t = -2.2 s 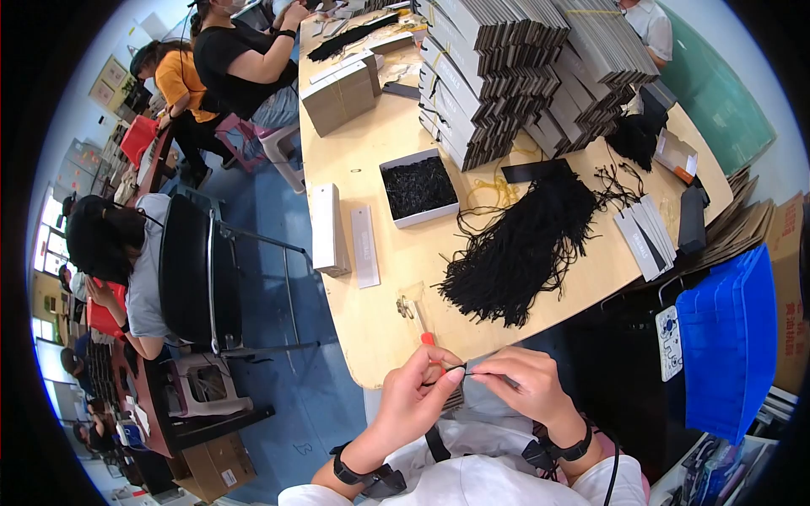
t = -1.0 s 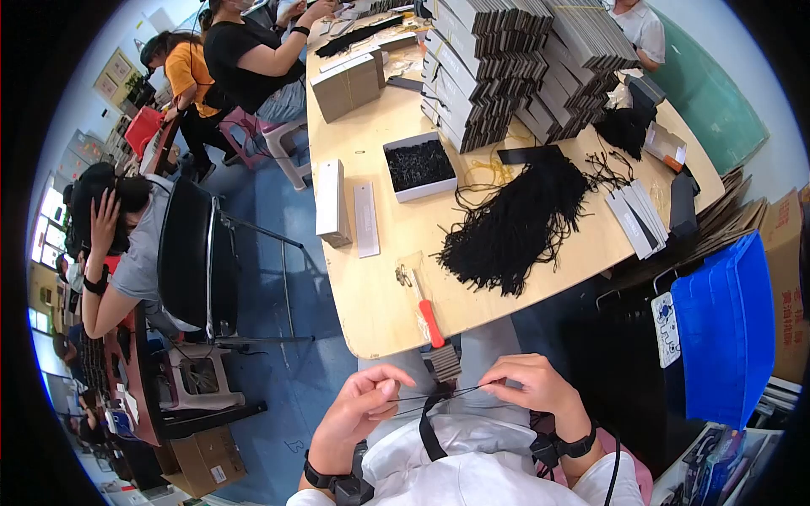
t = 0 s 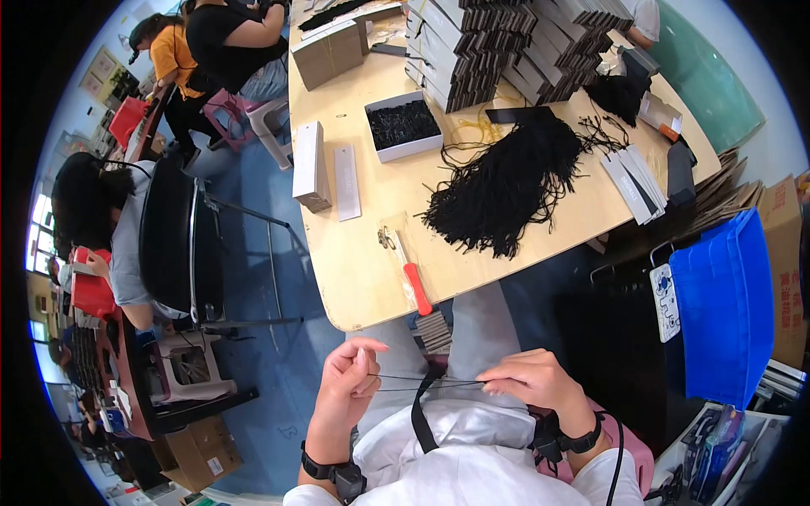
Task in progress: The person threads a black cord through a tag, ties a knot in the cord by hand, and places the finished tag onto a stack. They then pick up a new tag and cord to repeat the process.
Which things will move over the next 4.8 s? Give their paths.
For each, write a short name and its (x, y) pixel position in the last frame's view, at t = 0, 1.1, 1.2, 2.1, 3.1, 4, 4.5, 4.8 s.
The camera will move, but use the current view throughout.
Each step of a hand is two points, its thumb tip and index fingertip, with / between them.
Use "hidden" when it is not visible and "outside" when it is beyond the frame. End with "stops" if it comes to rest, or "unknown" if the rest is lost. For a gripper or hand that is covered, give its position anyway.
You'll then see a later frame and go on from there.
grey paper tag: hidden (504, 381) (512, 376) (446, 363) (447, 380) hidden hidden (504, 404)
black cord: (430, 382) (463, 382) (458, 376) (475, 328) (463, 359) (475, 370) (472, 377) (466, 367)
left hand: (363, 351)/(382, 348) (450, 386)/(451, 379) (423, 376)/(426, 373) (427, 352)/(427, 350) (437, 363)/(435, 359) (445, 376)/(438, 370) (464, 391)/(464, 386) (481, 398)/(474, 391)
right hand: (488, 386)/(483, 378) (475, 385)/(477, 375) (487, 376)/(489, 371) (514, 312)/(514, 311) (493, 366)/(494, 362) (504, 373)/(497, 369) (478, 384)/(484, 370) (468, 412)/(460, 379)

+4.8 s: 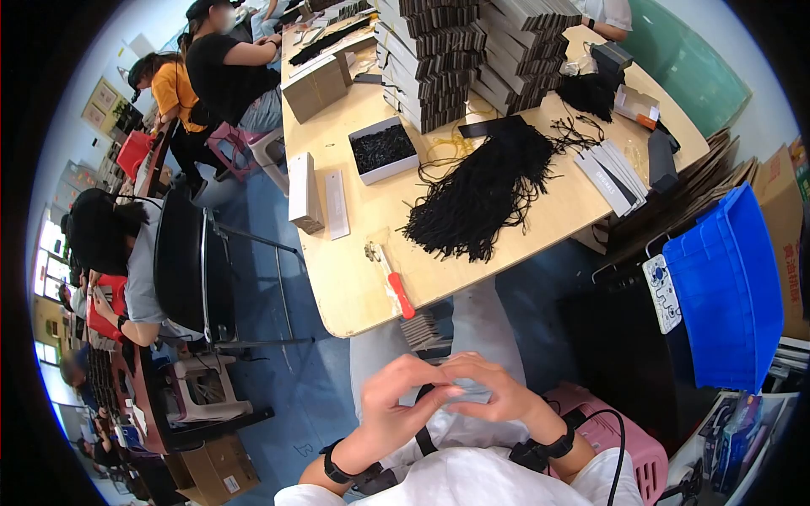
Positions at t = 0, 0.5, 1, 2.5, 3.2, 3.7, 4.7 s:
grey paper tag: (468, 390) (471, 372) (520, 242) (583, 163) stops
black cord: (444, 362) (429, 340) (398, 203) (559, 133) hidden hidden hidden
grey paper tag: (337, 204) (337, 204) (337, 204) (335, 200) (332, 226) (332, 222) (333, 211)
left hand: (456, 389)/(446, 381) (398, 311)/(383, 307) (341, 224)/(339, 188) (342, 246)/(333, 221) (348, 256)/(339, 239) (357, 261)/(359, 245) (362, 246)/(359, 231)
right hand: (450, 406)/(437, 373) (465, 384)/(458, 345) (546, 257)/(553, 256) (584, 191)/(588, 176) (411, 238)/(410, 234) (411, 277)/(404, 271) (425, 260)/(426, 254)

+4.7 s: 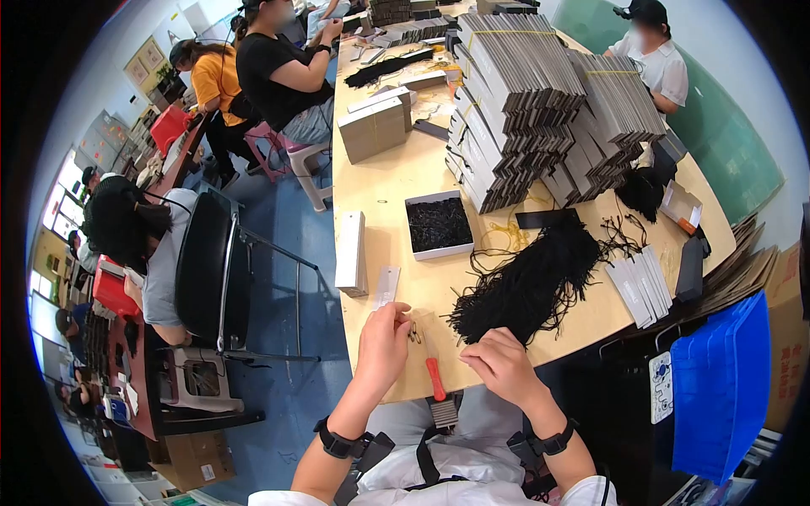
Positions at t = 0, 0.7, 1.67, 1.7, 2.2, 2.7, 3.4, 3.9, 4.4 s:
black cord: hidden hidden hidden hidden hidden hidden hidden (467, 367) (443, 364)
small black safety pin: hidden hidden hidden hidden hidden hidden (416, 340) (426, 355) (436, 363)
left hand: (405, 326)/(405, 311) (408, 344)/(404, 324) (400, 333)/(402, 323) (402, 332)/(402, 322) (404, 327)/(400, 314) (413, 339)/(407, 316) (412, 343)/(408, 334) (414, 354)/(411, 348) (431, 368)/(427, 355)
right hand: (467, 359)/(470, 355) (468, 358)/(470, 355) (469, 357)/(470, 353) (469, 357)/(470, 353) (469, 356)/(470, 352) (469, 356)/(470, 352) (477, 359)/(470, 351) (467, 372)/(465, 359) (452, 379)/(451, 361)

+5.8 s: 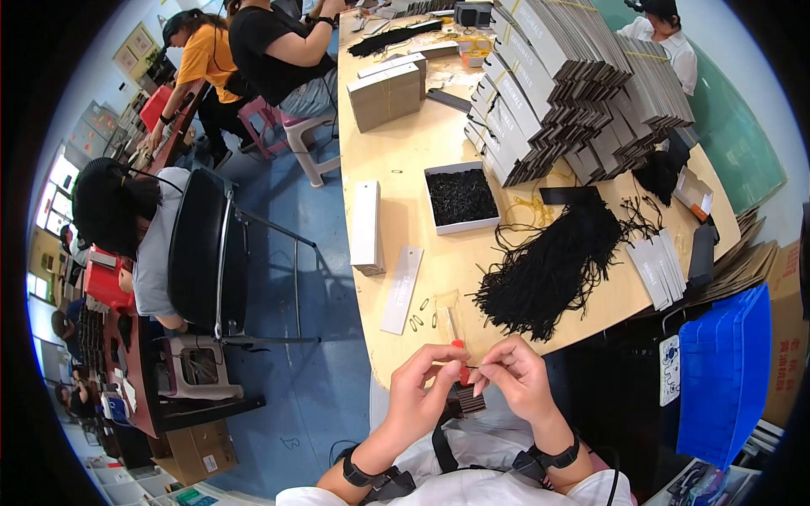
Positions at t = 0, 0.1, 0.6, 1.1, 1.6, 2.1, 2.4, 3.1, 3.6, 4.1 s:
black cord: (472, 367) (472, 368) (470, 359) (494, 371) (472, 380) (487, 387) (492, 391) (499, 416) (499, 422) (499, 437)
small black safety pin: (464, 366) (456, 362) (414, 344) hidden hidden hidden hidden hidden hidden hidden
left hand: (458, 364)/(461, 357) (462, 370)/(464, 358) (404, 339)/(404, 341) (487, 376)/(491, 376) (456, 371)/(464, 372) (485, 415)/(486, 413) (482, 406)/(483, 404) (496, 421)/(499, 419) (496, 427)/(500, 424) (497, 436)/(496, 433)
right hand: (483, 368)/(484, 362) (483, 368)/(485, 361) (556, 375)/(544, 373) (510, 350)/(516, 346) (495, 419)/(498, 412) (499, 364)/(486, 359) (516, 373)/(513, 376) (498, 426)/(508, 411) (500, 426)/(504, 415) (500, 430)/(502, 419)

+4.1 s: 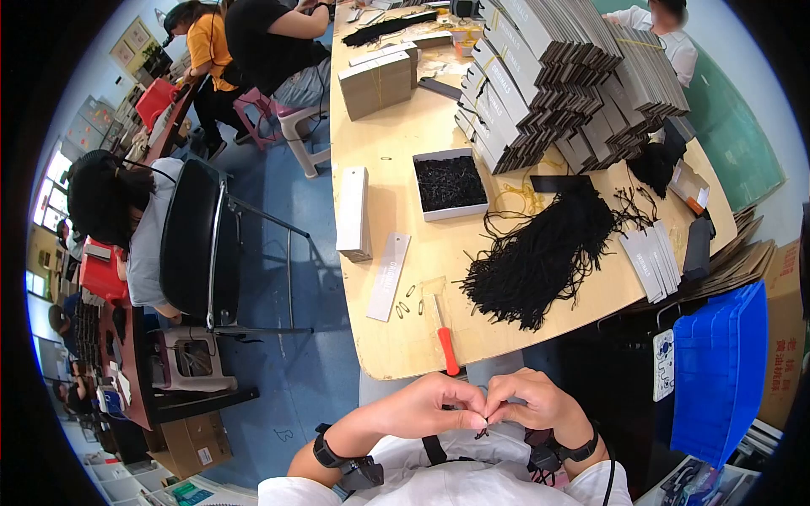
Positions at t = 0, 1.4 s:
black cord: (483, 428) (495, 375)
left hand: (482, 427)/(481, 424) (486, 377)/(480, 381)
right hand: (485, 421)/(487, 410) (507, 374)/(517, 365)

